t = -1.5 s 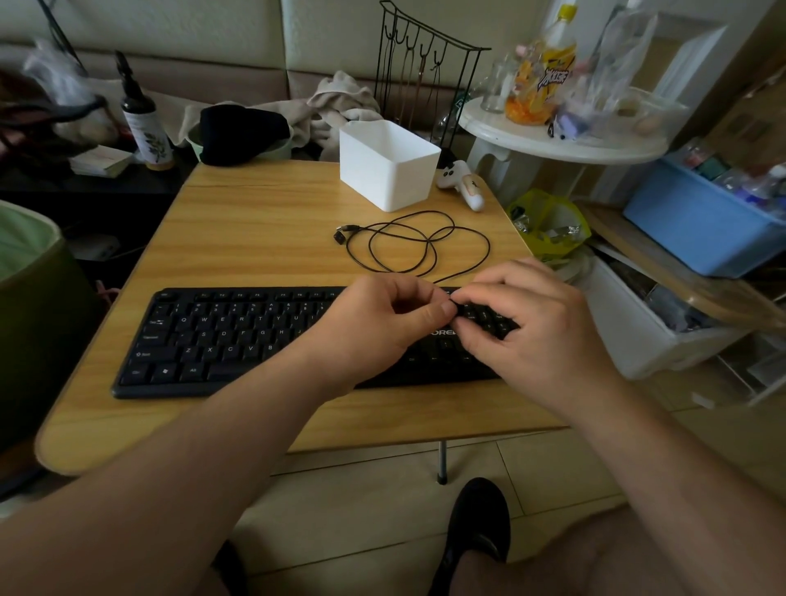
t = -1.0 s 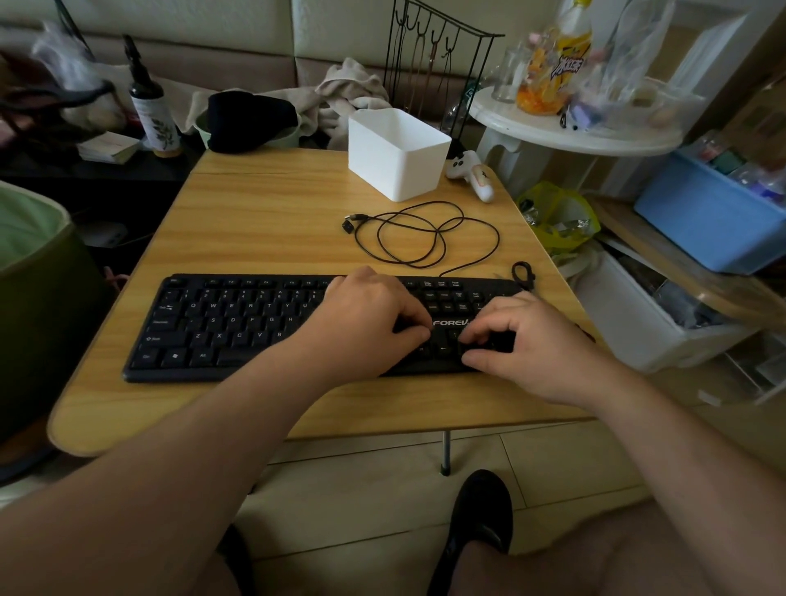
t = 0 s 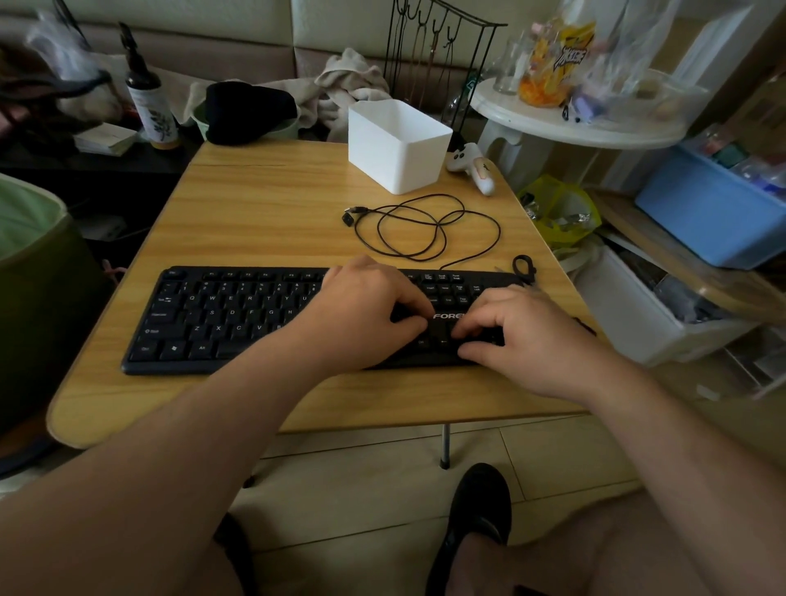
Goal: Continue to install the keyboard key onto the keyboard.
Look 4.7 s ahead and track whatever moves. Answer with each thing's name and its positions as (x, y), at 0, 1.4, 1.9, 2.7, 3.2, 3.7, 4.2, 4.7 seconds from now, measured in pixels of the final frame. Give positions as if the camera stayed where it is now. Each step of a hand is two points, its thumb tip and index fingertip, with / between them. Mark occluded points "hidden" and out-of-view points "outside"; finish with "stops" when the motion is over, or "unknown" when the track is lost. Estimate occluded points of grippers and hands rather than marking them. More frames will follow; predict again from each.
black keycap: (456, 340) (471, 305) (484, 332) (456, 342) (454, 342) (456, 337) (466, 321) (456, 338)
left hand: (425, 317)/(436, 309) (457, 300)/(463, 312) (402, 317)/(411, 302) (408, 381)/(420, 349) (408, 384)/(418, 349) (409, 383)/(420, 348) (409, 383)/(420, 347) (418, 369)/(422, 352)
right hand: (457, 346)/(445, 329) (475, 313)/(470, 292) (484, 345)/(477, 326) (456, 343)/(450, 337) (456, 339)/(450, 335) (457, 335)/(454, 336) (467, 323)/(469, 322) (460, 340)/(458, 334)

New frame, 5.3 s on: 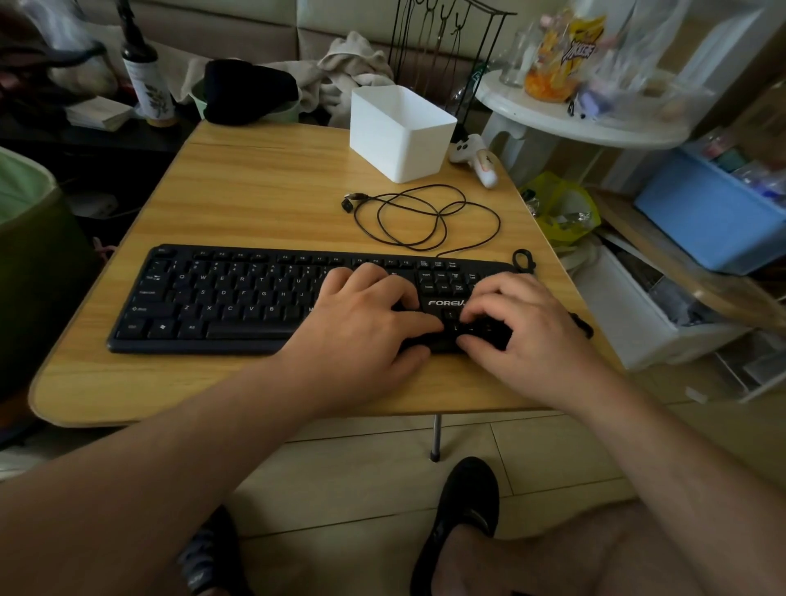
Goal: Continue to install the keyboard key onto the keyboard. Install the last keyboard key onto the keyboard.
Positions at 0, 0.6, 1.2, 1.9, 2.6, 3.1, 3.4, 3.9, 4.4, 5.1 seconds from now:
black keycap: (348, 206) (348, 206) (348, 206) (348, 206) (350, 209) (352, 211) (353, 212) (396, 215) (393, 205) (378, 196)
left hand: (427, 344)/(435, 323) (426, 344)/(435, 323) (426, 347)/(436, 324) (420, 349)/(436, 321) (438, 330)/(434, 315) (353, 220)/(374, 202) (344, 213)/(362, 214) (389, 226)/(389, 187) (377, 215)/(383, 175) (377, 190)/(374, 165)
right hand: (463, 337)/(462, 318) (454, 333)/(448, 313) (459, 298)/(464, 277) (455, 299)/(467, 283) (448, 328)/(457, 322) (402, 231)/(396, 227) (418, 233)/(411, 228) (389, 231)/(383, 196) (386, 222)/(382, 164) (385, 207)/(381, 179)

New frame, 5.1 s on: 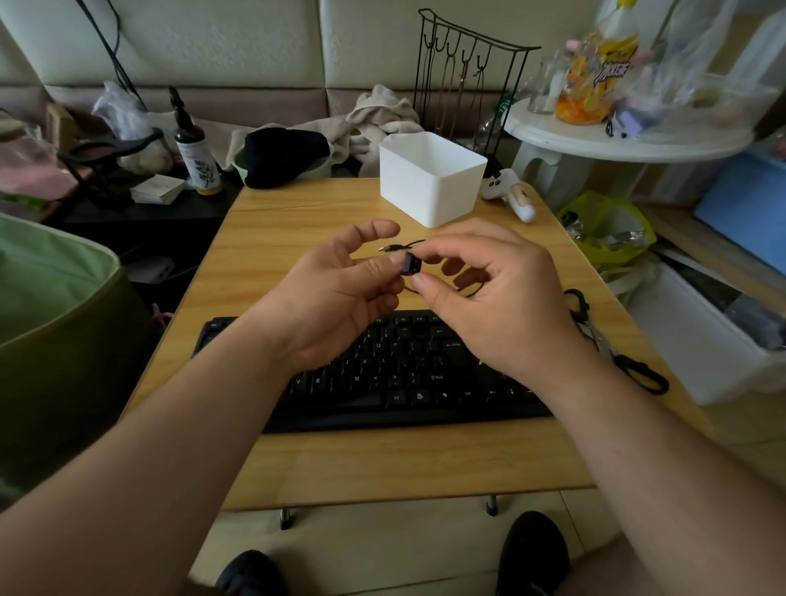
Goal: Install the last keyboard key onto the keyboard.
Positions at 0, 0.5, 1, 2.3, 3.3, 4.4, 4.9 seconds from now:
black keycap: (411, 264) (405, 280) (401, 292) (405, 319) (415, 328) stops
left hand: (409, 262)/(405, 230) (399, 277)/(396, 249) (398, 278)/(407, 265) (377, 313)/(400, 307) (397, 329)/(428, 326) (395, 339)/(419, 338) (388, 360)/(419, 349)
right hand: (419, 275)/(413, 248) (409, 292)/(400, 262) (404, 305)/(396, 271) (417, 331)/(416, 329) (418, 338)/(419, 330) (417, 334)/(415, 324) (419, 335)/(418, 331)

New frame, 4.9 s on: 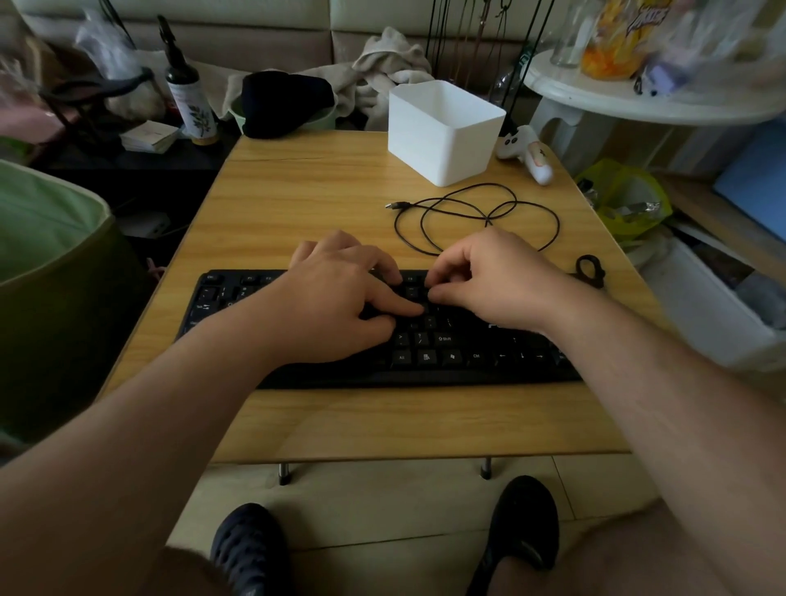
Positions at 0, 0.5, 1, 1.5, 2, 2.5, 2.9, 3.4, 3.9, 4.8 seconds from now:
black keycap: (426, 290) (421, 281) (413, 280) (423, 280) (454, 248) (456, 247) (439, 230) (440, 282) (428, 292) (424, 291)
left hand: (395, 318)/(427, 309) (397, 276)/(420, 269) (386, 269)/(407, 263) (392, 275)/(414, 267) (436, 254)/(441, 247) (445, 256)/(444, 252) (431, 240)/(432, 237) (351, 262)/(366, 242) (271, 262)/(277, 258) (356, 298)/(364, 261)
right hand: (427, 294)/(427, 290) (430, 300)/(426, 285) (429, 298)/(418, 286) (432, 283)/(416, 274) (464, 250)/(459, 226) (465, 251)/(456, 224) (447, 243)/(436, 221) (441, 294)/(433, 273) (428, 301)/(422, 288) (426, 294)/(418, 291)

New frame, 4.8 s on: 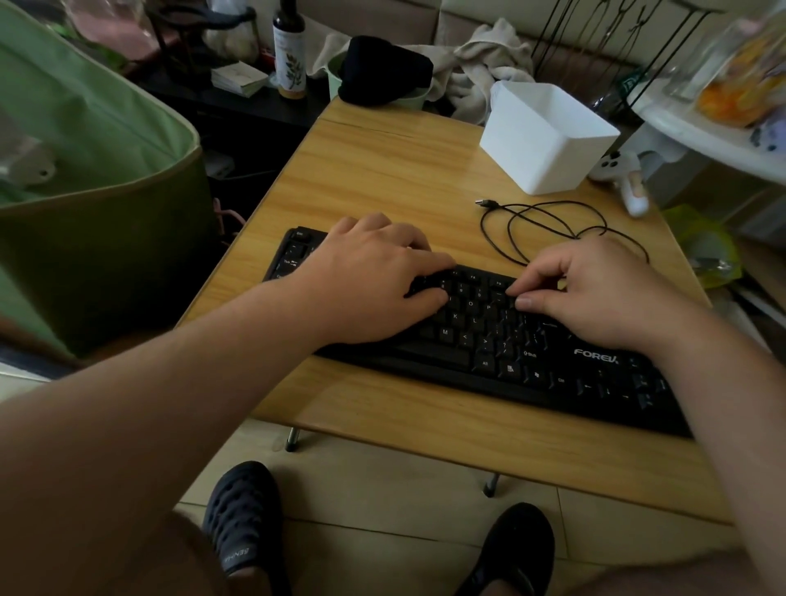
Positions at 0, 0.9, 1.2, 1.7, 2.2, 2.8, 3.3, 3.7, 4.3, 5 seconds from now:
black keycap: (512, 299) (513, 291) (514, 295) (530, 319) (342, 239) (298, 241) (295, 244) (297, 249) (281, 252) (289, 255)
left hand: (448, 289)/(456, 253) (461, 289)/(469, 256) (504, 351)/(532, 340) (429, 288)/(450, 266) (283, 242)/(307, 233) (287, 269)/(286, 241) (286, 273)/(287, 245) (288, 275)/(290, 241) (286, 276)/(284, 235) (287, 280)/(288, 234)
right hand: (513, 302)/(508, 297) (507, 298)/(518, 297) (510, 301)/(521, 301) (535, 327)/(523, 312) (342, 238)/(327, 229) (326, 257)/(306, 236) (327, 251)/(307, 241) (338, 253)/(302, 229) (282, 254)/(276, 266) (308, 265)/(294, 278)

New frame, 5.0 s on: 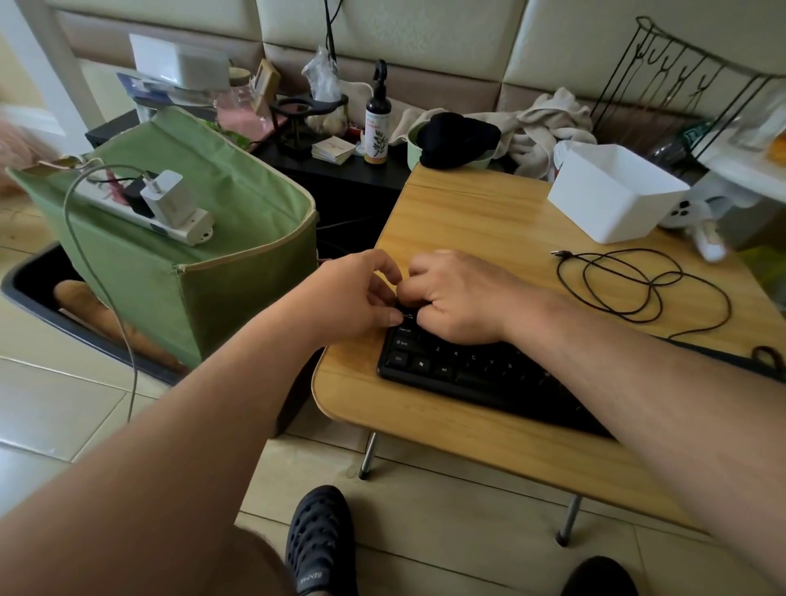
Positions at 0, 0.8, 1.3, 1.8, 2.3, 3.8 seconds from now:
black keyboard: (594, 375) (594, 375) (594, 375) (594, 375) (594, 375) (582, 309)
left hand: (401, 322)/(402, 284) (474, 289)/(483, 275) (584, 380)/(565, 321) (516, 347)/(494, 290) (560, 387)/(568, 334) (452, 319)/(448, 275)
right hand: (423, 310)/(404, 319) (612, 360)/(603, 321) (624, 407)/(620, 341) (784, 433)/(769, 378) (685, 393)/(674, 342) (707, 380)/(729, 333)

